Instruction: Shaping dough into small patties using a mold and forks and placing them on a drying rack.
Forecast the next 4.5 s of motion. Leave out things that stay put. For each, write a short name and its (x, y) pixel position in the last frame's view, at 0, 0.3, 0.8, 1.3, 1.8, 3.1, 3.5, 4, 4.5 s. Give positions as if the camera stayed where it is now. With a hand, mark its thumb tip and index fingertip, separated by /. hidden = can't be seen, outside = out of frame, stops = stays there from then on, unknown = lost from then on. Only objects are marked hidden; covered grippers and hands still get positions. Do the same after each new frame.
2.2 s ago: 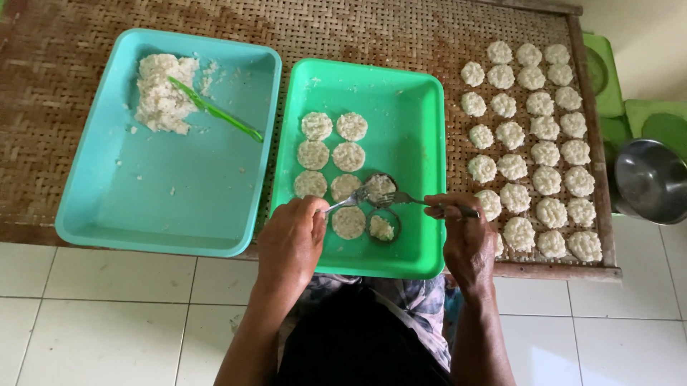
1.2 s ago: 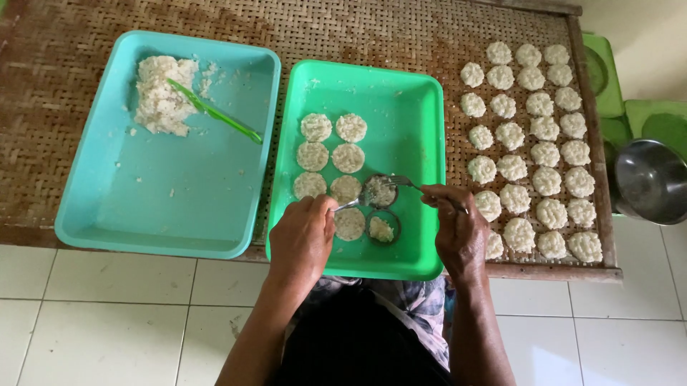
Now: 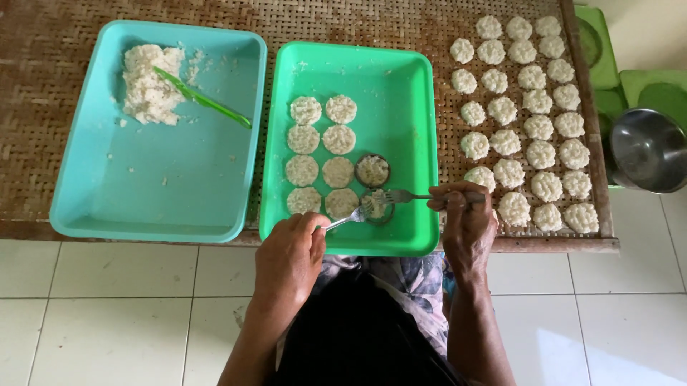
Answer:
small metal fork: (340, 222) (342, 218) (341, 215) (340, 213) (340, 213) (328, 208) (325, 208) (326, 211) (329, 213)
large metal fork: (425, 197) (417, 207) (418, 204) (424, 202) (419, 199) (414, 197) stops
left hand: (319, 235)/(323, 226) (326, 230)/(330, 219) (324, 228)/(328, 217) (325, 227)/(328, 216) (325, 225)/(327, 216) (312, 224)/(314, 214) stops
right hand: (459, 192)/(448, 190) (437, 204)/(426, 201) (443, 205)/(426, 201) (448, 205)/(430, 200) (444, 206)/(432, 203) (440, 209)/(427, 204) (443, 211)/(428, 204) (446, 210)/(431, 203) (439, 210)/(425, 205)

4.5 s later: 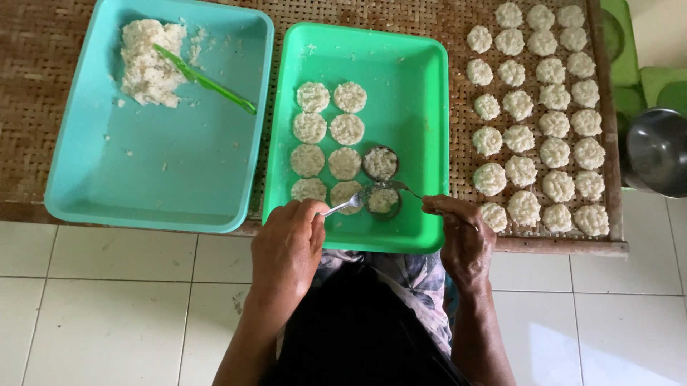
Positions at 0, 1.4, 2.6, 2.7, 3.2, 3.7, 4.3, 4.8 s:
small metal fork: (337, 208) (348, 215) (346, 211) (349, 210) (358, 211) (351, 217) stops
large metal fork: (423, 198) (430, 208) (433, 198) (437, 199) (436, 201) (438, 207) (445, 203) (435, 194)
left hand: (319, 222)/(321, 213) (331, 227)/(333, 220) (332, 222)/(334, 213) (334, 221)/(337, 213) (342, 224)/(346, 215) (333, 223)/(335, 213) stops
right hand: (454, 211)/(439, 205) (451, 209)/(433, 208) (455, 199)/(437, 197) (458, 199)/(440, 197) (458, 201)/(440, 200) (472, 207)/(454, 205) (470, 202)/(448, 200) (455, 193)/(438, 193)

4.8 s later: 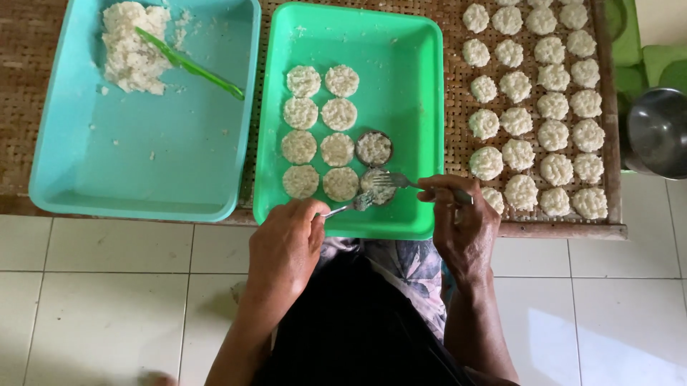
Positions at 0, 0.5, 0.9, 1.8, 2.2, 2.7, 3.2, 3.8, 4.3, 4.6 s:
large metal fork: (423, 187) (423, 188) (419, 194) (411, 190) (411, 188) (413, 192) (419, 193) (418, 200) (428, 192) (422, 195)
left hand: (320, 222)/(323, 211) (316, 215)/(319, 205) (309, 219)/(312, 208) (309, 218)/(312, 207) (311, 218)/(314, 207) (320, 214)/(322, 204) (306, 216)/(309, 206) (313, 223)/(315, 214) stops

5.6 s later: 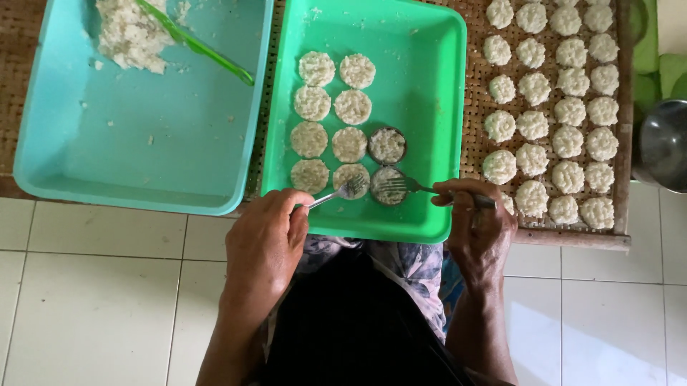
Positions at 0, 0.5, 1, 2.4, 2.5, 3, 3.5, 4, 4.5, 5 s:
small metal fork: (324, 199) (339, 201) (340, 201) (361, 159) (362, 159) (365, 153) (344, 149) (295, 125) (132, 91) (85, 87)
large metal fork: (434, 191) (443, 188) (433, 195) (449, 151) (449, 149) (447, 151) (444, 147) (286, 134) (137, 125) (90, 121)
green plastic spatula: (194, 43) (194, 43) (194, 43) (194, 43) (194, 43) (194, 43) (194, 43) (194, 43) (194, 43) (186, 27)
left hand: (304, 213)/(306, 202) (321, 213)/(324, 204) (322, 213)/(325, 204) (342, 172)/(343, 164) (344, 170)/(343, 165) (347, 168)/(347, 159) (327, 163)/(330, 146) (278, 147)/(292, 152) (140, 128)/(154, 131) (86, 128)/(112, 124)
right hand: (463, 190)/(442, 188) (472, 186)/(454, 186) (461, 192)/(442, 193) (476, 151)/(462, 145) (474, 153)/(460, 148) (469, 157)/(453, 149) (475, 159)/(462, 149) (285, 187)/(266, 179) (182, 132)/(165, 142) (207, 43)/(179, 14)

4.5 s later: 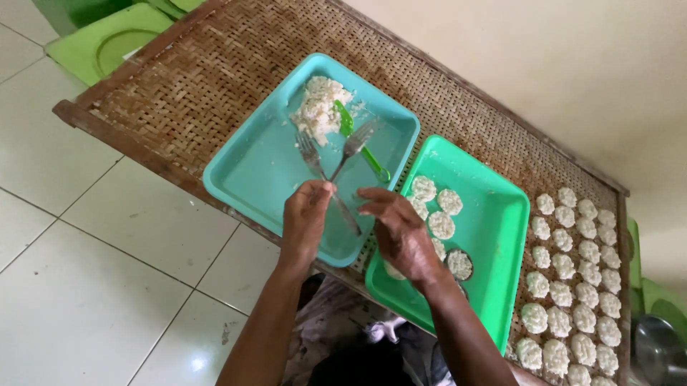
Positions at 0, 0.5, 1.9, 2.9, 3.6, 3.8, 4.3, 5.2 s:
small metal fork: (341, 164) (314, 148) (349, 176) (450, 313) (449, 307) (455, 313) (422, 266) (287, 139)
large metal fork: (327, 184) (300, 168) (330, 188) (435, 306) (433, 302) (446, 305) (402, 265) (277, 139)
green plastic spatula: (360, 145) (363, 134) (514, 260) (525, 354) (522, 352) (520, 352) (517, 323) (361, 128)
scoop of white dough: hidden hidden (461, 216) (448, 306) (452, 308) (449, 304) stops
left hand: (330, 187)/(335, 192) (300, 172)/(309, 175) (336, 201)/(337, 201) (431, 318)/(424, 314) (432, 313)/(424, 307) (441, 316)/(435, 311) (402, 276)/(394, 270) (276, 146)/(275, 157)
right hand: (374, 208)/(358, 209) (369, 148)/(363, 125) (534, 282)/(522, 259) (532, 378)/(533, 355) (532, 377)/(533, 354) (528, 376)/(528, 352) (530, 350)/(529, 326) (368, 133)/(359, 122)

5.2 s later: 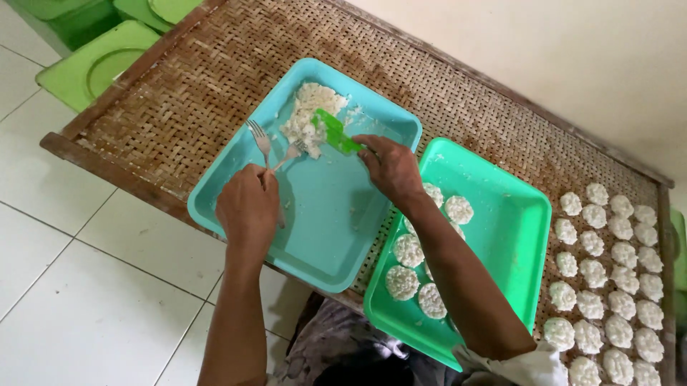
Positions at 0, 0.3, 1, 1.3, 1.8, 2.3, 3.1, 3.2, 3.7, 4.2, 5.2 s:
small metal fork: (278, 166) (275, 162) (434, 229) (466, 297) (475, 294) (458, 273) (325, 231) (328, 227) (460, 276) (426, 280) (448, 296)
large metal fork: (267, 167) (264, 167) (415, 230) (454, 292) (463, 289) (442, 278) (305, 239) (307, 237) (432, 282) (531, 290) (532, 311)
green plastic spatula: (355, 147) (347, 153) (505, 230) (532, 320) (529, 326) (545, 326) (349, 155) (341, 156) stops
scoop of white dough: (304, 130) (300, 131) (455, 181) (477, 276) (476, 284) (468, 277) stops
left hand: (266, 176)/(267, 185) (260, 175)/(261, 180) (414, 243)/(406, 235) (453, 301)/(442, 294) (463, 299)/(451, 296) (442, 281)/(432, 279) (309, 253)/(307, 252) (314, 251)/(310, 247) (438, 300)/(430, 288) (408, 295)/(403, 285) (431, 308)/(428, 299)
right hand: (363, 151)/(353, 140) (359, 160)/(349, 148) (531, 257)/(526, 235) (560, 347)/(556, 325) (569, 357)/(564, 338) (573, 349)/(568, 327) (377, 158)/(374, 148) (388, 173)/(382, 149) (442, 328)/(436, 307) (547, 318)/(558, 312) (544, 334)/(549, 324)

